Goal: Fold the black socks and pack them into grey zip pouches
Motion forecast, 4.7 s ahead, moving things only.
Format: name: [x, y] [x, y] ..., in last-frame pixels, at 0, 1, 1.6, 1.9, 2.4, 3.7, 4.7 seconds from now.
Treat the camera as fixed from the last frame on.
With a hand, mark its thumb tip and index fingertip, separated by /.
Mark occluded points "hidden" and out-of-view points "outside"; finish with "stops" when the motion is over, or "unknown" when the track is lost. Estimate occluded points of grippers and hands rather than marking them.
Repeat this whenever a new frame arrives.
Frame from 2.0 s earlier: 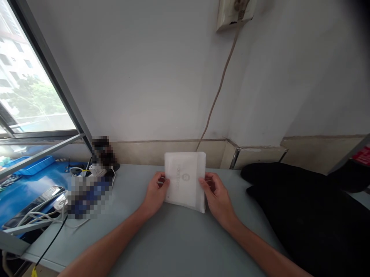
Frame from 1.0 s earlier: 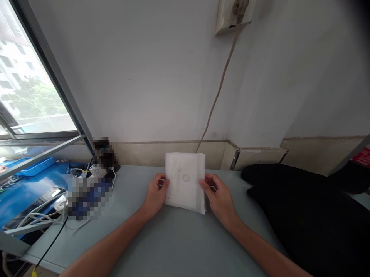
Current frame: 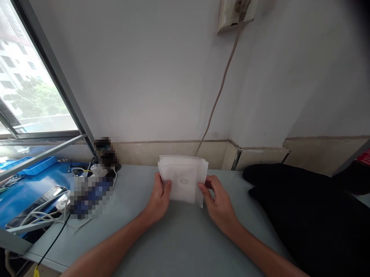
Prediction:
left hand: [170, 179]/[168, 177] [173, 184]/[170, 173] [174, 184]/[173, 173] [178, 186]/[175, 175] [179, 186]/[176, 178] [165, 175]/[168, 185] [166, 175]/[167, 183]
right hand: [201, 183]/[198, 182] [194, 189]/[197, 184] [194, 190]/[196, 183] [193, 190]/[195, 185] [193, 190]/[194, 185] [200, 182]/[199, 188] [200, 181]/[200, 187]

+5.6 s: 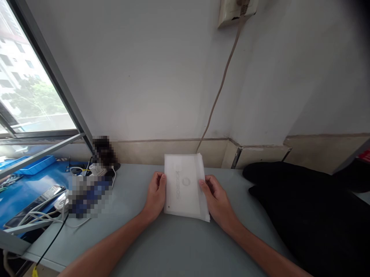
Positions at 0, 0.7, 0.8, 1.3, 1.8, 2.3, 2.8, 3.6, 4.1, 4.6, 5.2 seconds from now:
stack of translucent zip pouches: [186, 186] [185, 186] [185, 186] [185, 186] [185, 187] [163, 188] [143, 183] stops
left hand: [165, 174]/[166, 182] [165, 174]/[166, 181] [165, 174]/[166, 180] [165, 173]/[166, 180] [166, 174]/[170, 177] [151, 177]/[152, 171] [130, 181]/[131, 170] [132, 180]/[133, 173] [130, 178]/[134, 171] [131, 180]/[132, 171] [128, 178]/[130, 172]
right hand: [200, 180]/[200, 186] [199, 179]/[199, 183] [199, 179]/[199, 182] [199, 179]/[199, 180] [200, 178]/[201, 178] [195, 182]/[196, 179] [193, 184]/[194, 181] stops

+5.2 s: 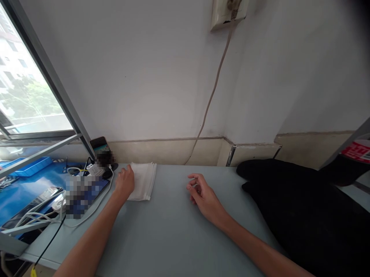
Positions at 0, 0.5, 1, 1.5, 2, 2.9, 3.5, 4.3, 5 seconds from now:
left hand: [126, 178]/[128, 171] [127, 177]/[130, 172] [127, 178]/[131, 173] [128, 177]/[131, 172] [128, 177]/[131, 173] [128, 176]/[131, 172] [128, 176]/[131, 172] [127, 174]/[131, 167] [175, 190]/[174, 193]
right hand: [189, 184]/[188, 179] [189, 183]/[188, 179] [188, 183]/[188, 179] [189, 183]/[188, 179] [189, 183]/[188, 180] [189, 183]/[187, 179] [188, 184]/[187, 180] [187, 191]/[186, 194] [275, 179]/[276, 182]

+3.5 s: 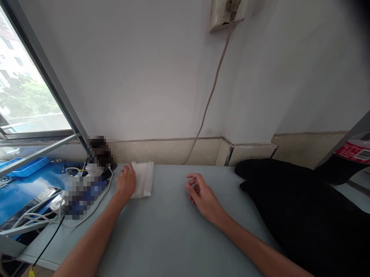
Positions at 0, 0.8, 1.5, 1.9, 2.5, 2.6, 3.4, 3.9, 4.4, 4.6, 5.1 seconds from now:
left hand: [127, 176]/[130, 172] [126, 174]/[130, 167] [175, 189]/[173, 192] [175, 191]/[174, 193] [174, 190]/[180, 194] [174, 190]/[180, 194] [173, 191]/[180, 193] [176, 191]/[181, 193] stops
right hand: [187, 183]/[186, 179] [186, 190]/[185, 193] [272, 178]/[273, 181] [273, 179]/[281, 188] [271, 180]/[274, 184] [270, 179]/[275, 178] [255, 186]/[252, 170] [255, 186]/[254, 170] [261, 176]/[260, 171] [282, 161]/[283, 157] [286, 160]/[288, 164]

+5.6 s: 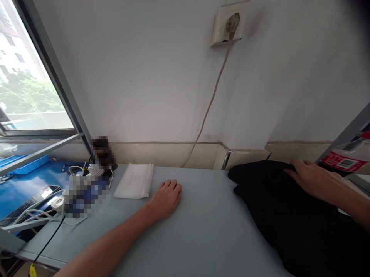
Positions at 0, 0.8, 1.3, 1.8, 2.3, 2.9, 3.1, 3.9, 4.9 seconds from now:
black fabric sock: [290, 212] [224, 224] [203, 217] [196, 206] [195, 205] [198, 215] [197, 214] [196, 214] [195, 212]
left hand: [180, 192]/[180, 195] [192, 176]/[193, 177] [195, 219]/[193, 202] [196, 234]/[195, 198] [193, 223]/[193, 196] [193, 210]/[192, 196] [193, 211]/[190, 193] unknown
right hand: [285, 167]/[288, 172] [206, 168]/[205, 169] [211, 192]/[208, 180] [207, 228]/[199, 191] [205, 217]/[199, 189] [205, 200]/[209, 206] [203, 204]/[199, 191] [203, 204]/[198, 189] [202, 215]/[197, 187]

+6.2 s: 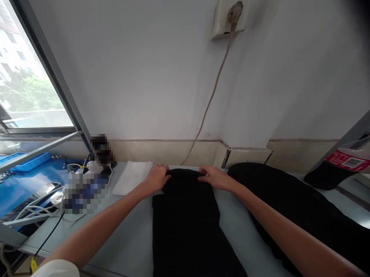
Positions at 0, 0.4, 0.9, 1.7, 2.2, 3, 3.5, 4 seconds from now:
black fabric sock: [190, 229] [193, 207] [190, 197] [185, 201] [181, 189] [183, 196] [198, 220] [207, 227]
left hand: [170, 176]/[169, 175] [180, 212]/[179, 200] [184, 215]/[185, 211] [176, 191]/[175, 199] [168, 173]/[168, 185] [178, 187]/[171, 184] [189, 197]/[181, 189] [142, 175]/[139, 175]
right hand: [197, 178]/[200, 177] [220, 201]/[217, 197] [205, 191]/[198, 188] [201, 204]/[197, 203] [191, 182]/[187, 180] [193, 189]/[197, 196] [184, 204]/[191, 206] [191, 202]/[192, 196]

